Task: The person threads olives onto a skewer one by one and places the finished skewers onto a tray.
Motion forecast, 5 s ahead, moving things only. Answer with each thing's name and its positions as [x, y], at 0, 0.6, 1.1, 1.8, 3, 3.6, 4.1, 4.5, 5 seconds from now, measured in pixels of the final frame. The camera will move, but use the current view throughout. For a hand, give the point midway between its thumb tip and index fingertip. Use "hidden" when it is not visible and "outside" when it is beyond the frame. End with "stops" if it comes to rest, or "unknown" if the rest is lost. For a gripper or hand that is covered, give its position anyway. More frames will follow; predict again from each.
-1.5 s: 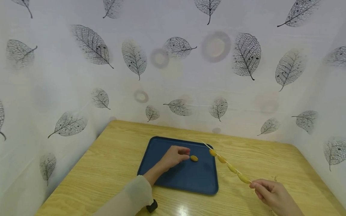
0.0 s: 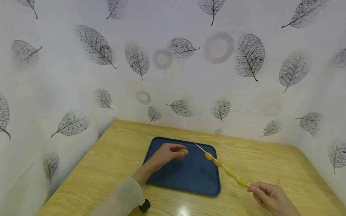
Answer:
wooden skewer with olives: [223, 167] [214, 174] [211, 177] [210, 177] [207, 176] [205, 176] [204, 175] stops
yellow-green olive: [184, 151] [175, 154] stops
left hand: [185, 152] [176, 154] [176, 154] [176, 155] [177, 155] stops
right hand: [249, 190] [244, 196] [241, 197] [240, 196] [234, 197] [232, 197] [231, 196] stops

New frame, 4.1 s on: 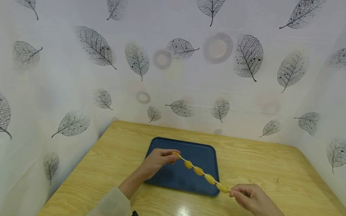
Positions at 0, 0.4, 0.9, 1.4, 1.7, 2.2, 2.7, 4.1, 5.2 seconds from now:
wooden skewer with olives: [204, 175] [203, 175] [203, 174] [202, 174] [201, 173] [201, 172] [200, 168] [205, 162] [205, 162]
yellow-green olive: [176, 155] [176, 155] [176, 155] [177, 155] [176, 155] [176, 154] [176, 153] [183, 148] [183, 149]
left hand: [179, 155] [179, 156] [179, 157] [179, 157] [179, 157] [180, 157] [177, 152] [150, 152] [149, 164]
right hand: [231, 195] [230, 195] [229, 194] [228, 194] [228, 194] [227, 193] [227, 189] [230, 182] [229, 181]

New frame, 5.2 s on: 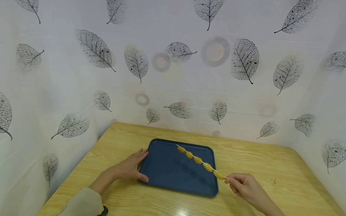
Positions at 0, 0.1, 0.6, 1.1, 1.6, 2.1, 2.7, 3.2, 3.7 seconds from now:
wooden skewer with olives: [203, 163] [203, 163] [199, 161] [187, 158] [179, 158] [177, 159] [180, 156] stops
yellow-green olive: [182, 150] [182, 150] [179, 149] [167, 149] [159, 152] [157, 154] stops
right hand: [226, 182] [226, 181] [222, 178] [210, 173] [200, 169] [197, 166] [201, 160] stops

